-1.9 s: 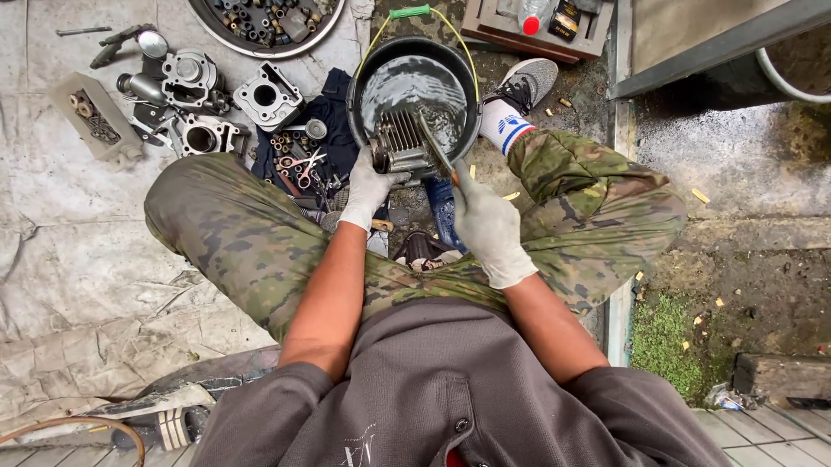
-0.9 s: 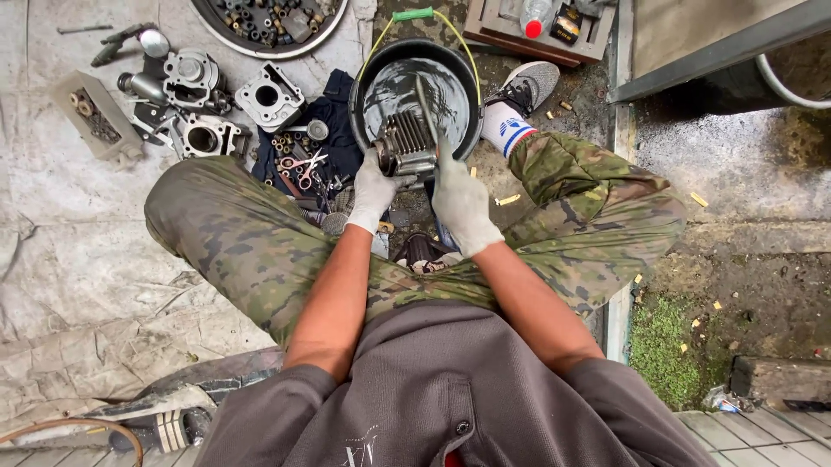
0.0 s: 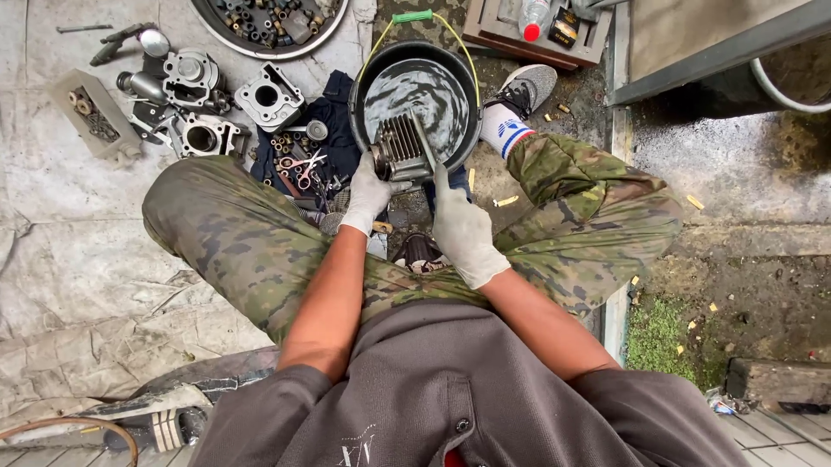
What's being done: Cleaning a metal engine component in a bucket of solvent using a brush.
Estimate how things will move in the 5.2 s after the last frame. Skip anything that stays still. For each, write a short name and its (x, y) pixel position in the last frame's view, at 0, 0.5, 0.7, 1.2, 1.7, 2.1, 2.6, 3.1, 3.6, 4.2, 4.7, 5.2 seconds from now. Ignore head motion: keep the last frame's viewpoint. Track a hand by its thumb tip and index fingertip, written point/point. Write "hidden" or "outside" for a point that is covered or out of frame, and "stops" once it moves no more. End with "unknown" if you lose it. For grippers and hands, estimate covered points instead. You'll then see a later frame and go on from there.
wire brush with orange handle: (426, 145) (423, 131) (425, 132) (423, 143) (421, 121) (424, 134) (439, 141) (434, 139) (417, 148) (408, 110) (413, 122) (412, 136)
right hand: (443, 206)/(443, 169) (439, 193)/(435, 154) (440, 195)/(438, 154) (437, 214)/(438, 170) (434, 188)/(432, 143) (438, 193)/(436, 153) (446, 155)/(451, 148) (445, 179)/(450, 152) (431, 202)/(435, 167) (418, 153)/(425, 122) (422, 162)/(428, 139) (427, 182)/(422, 155)

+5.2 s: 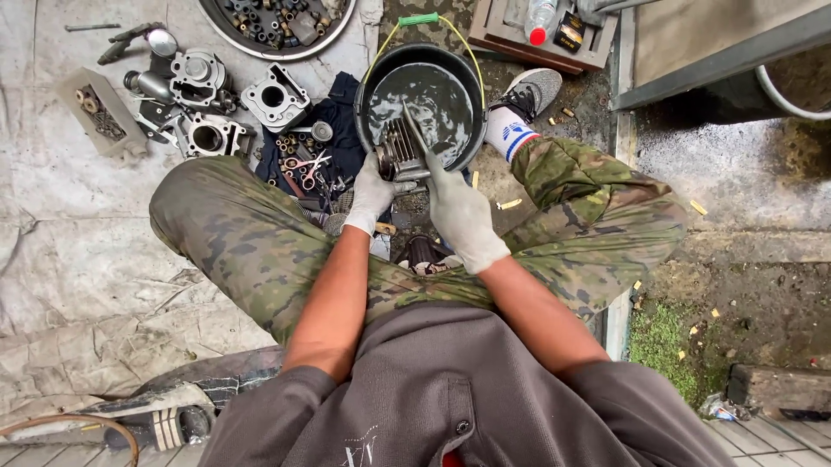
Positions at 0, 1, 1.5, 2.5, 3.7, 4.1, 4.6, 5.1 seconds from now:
wire brush with orange handle: (418, 137) (419, 116) (414, 99) (426, 137) (431, 124) (464, 161) (429, 132) (440, 109)
right hand: (432, 183)/(427, 157) (432, 158)/(424, 136) (425, 140)/(423, 113) (447, 180)/(436, 155) (445, 155)/(436, 138) (468, 183)/(468, 167) (444, 169)/(435, 151) (451, 133)/(450, 117)

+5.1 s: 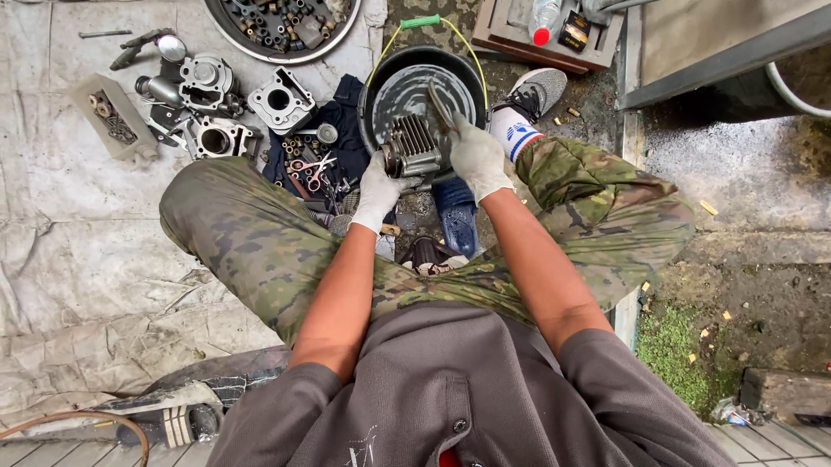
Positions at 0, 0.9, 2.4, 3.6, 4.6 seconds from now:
wire brush with orange handle: (443, 112) (422, 127) (753, 68) (486, 86) (422, 136)
right hand: (454, 136)/(453, 119) (435, 164)/(436, 138) (715, 103)/(715, 82) (493, 121)/(491, 121) (434, 175)/(440, 158)

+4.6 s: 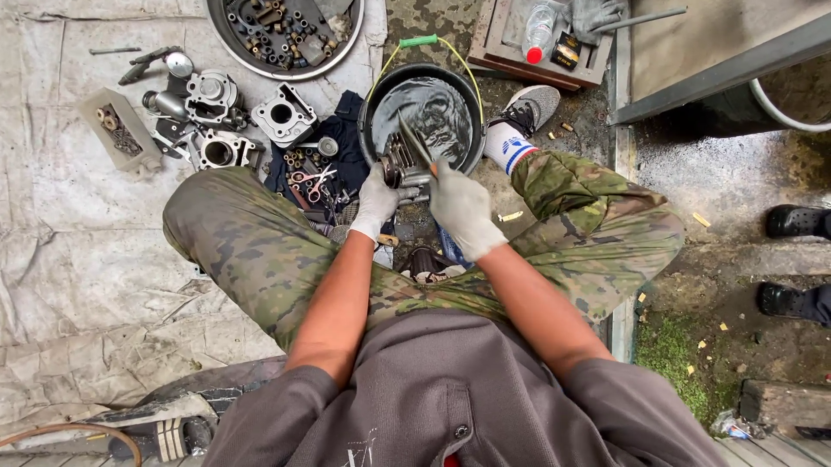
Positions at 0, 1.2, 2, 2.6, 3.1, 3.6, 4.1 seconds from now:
wire brush with orange handle: (418, 147) (413, 148) (405, 160) (400, 142) (394, 134) (421, 119) (446, 162)
right hand: (430, 184)/(436, 168) (427, 178)/(433, 172) (417, 205)/(420, 182) (412, 182)/(417, 164) (407, 168)/(415, 151) (427, 146)/(433, 140) (452, 169)/(455, 166)

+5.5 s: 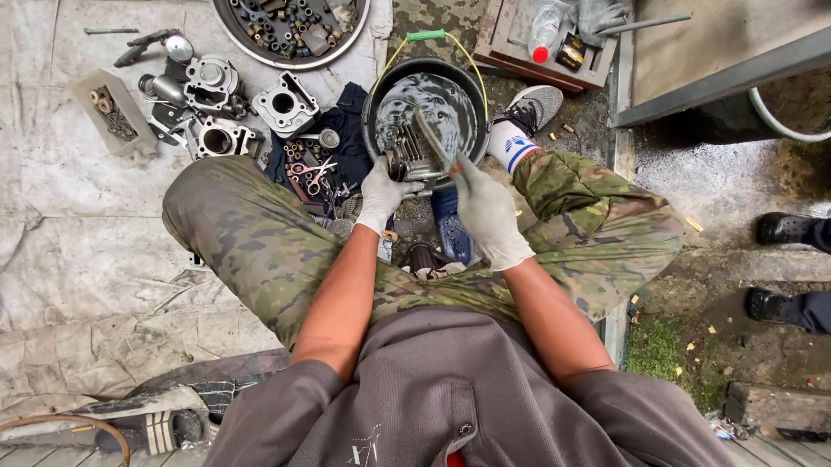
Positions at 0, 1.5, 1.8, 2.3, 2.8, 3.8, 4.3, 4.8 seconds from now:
wire brush with orange handle: (435, 144) (416, 137) (422, 151) (426, 158) (415, 146) (409, 120) (407, 119) (417, 133)
right hand: (451, 177)/(454, 158) (431, 164)/(432, 149) (437, 178)/(440, 162) (444, 189)/(448, 167) (430, 180)/(436, 163) (419, 151)/(424, 131) (428, 166)/(423, 136) (438, 172)/(436, 147)

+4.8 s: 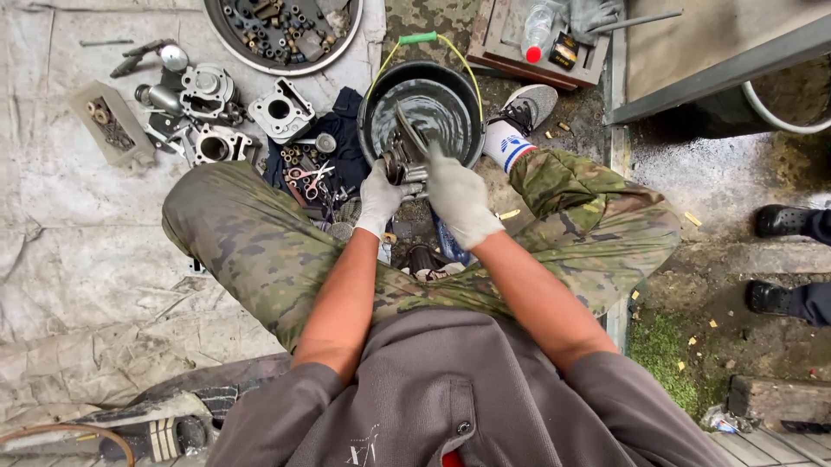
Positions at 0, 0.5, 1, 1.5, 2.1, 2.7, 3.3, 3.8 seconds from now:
wire brush with orange handle: (413, 135) (446, 148) (438, 144) (426, 147) (414, 124) (446, 158) (455, 146) (461, 120)
right hand: (435, 173)/(432, 148) (457, 158)/(462, 161) (455, 172)/(457, 156) (438, 178)/(445, 156) (425, 150)/(432, 133) (454, 163)/(458, 166) (464, 165)/(471, 165) (474, 150)/(483, 140)

